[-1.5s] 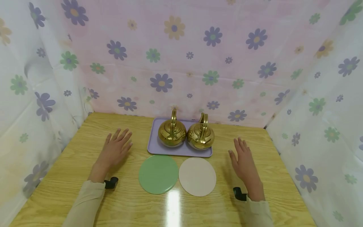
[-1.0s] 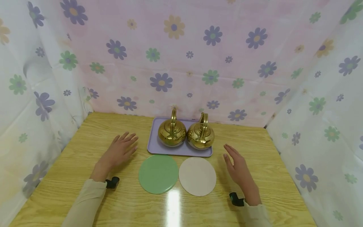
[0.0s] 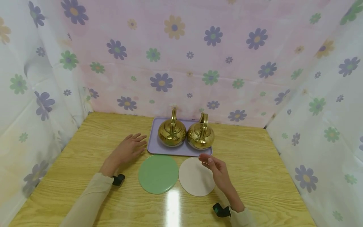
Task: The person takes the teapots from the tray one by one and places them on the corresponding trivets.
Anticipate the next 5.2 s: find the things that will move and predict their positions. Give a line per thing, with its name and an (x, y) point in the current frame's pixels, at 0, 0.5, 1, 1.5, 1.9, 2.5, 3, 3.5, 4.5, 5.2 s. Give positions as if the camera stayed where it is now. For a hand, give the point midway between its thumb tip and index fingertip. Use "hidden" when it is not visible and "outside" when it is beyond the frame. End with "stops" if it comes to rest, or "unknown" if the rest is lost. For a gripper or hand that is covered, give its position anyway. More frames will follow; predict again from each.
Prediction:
right hand: (201, 157) (191, 156) (187, 149) (187, 140) (187, 136) (184, 129) (177, 122) (174, 119) (168, 118) (168, 118)

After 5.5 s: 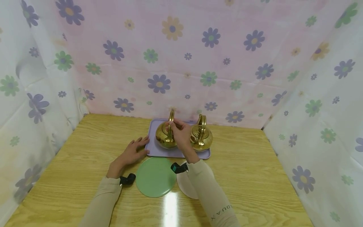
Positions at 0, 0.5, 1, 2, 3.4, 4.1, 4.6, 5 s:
gold teapot: (169, 134) (168, 135) (168, 138) (167, 140) (167, 141) (167, 145) (167, 147) (166, 149)
right hand: (166, 120) (164, 121) (165, 123) (164, 125) (168, 127) (168, 129) (167, 132) (168, 133)

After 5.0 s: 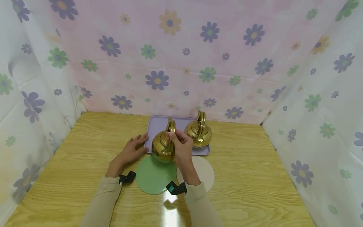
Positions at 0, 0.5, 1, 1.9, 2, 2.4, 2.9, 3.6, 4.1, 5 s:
gold teapot: (166, 146) (165, 149) (163, 151) (161, 155) (161, 155) (159, 158) (158, 161) (159, 163) (157, 166) (156, 170)
right hand: (167, 131) (165, 134) (163, 137) (160, 142) (159, 142) (159, 144) (157, 147) (158, 149) (156, 153) (153, 156)

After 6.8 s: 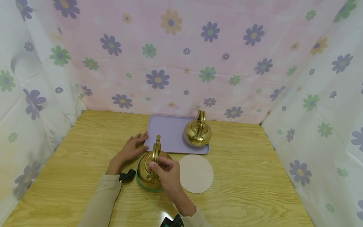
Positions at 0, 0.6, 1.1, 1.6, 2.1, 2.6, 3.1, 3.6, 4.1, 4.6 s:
right hand: (146, 161) (145, 162) (147, 166) (155, 169) (168, 172) (190, 175) (202, 164) (205, 147) (208, 133) (205, 125)

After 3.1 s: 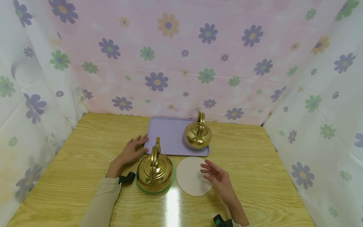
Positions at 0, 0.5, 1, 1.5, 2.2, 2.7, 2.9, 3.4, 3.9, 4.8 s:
right hand: (202, 167) (204, 149) (207, 135) (204, 127) (198, 122) (197, 120) (197, 121) (196, 121) stops

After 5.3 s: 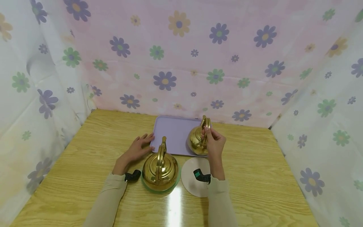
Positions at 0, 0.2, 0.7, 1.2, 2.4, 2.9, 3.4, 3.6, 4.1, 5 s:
gold teapot: (201, 140) (202, 140) (201, 141) (201, 142) (201, 148) (200, 149) (200, 149) (200, 150) (199, 151) (200, 154)
right hand: (201, 126) (202, 126) (201, 126) (202, 126) (203, 134) (202, 136) (202, 137) (202, 137) (202, 139) (203, 143)

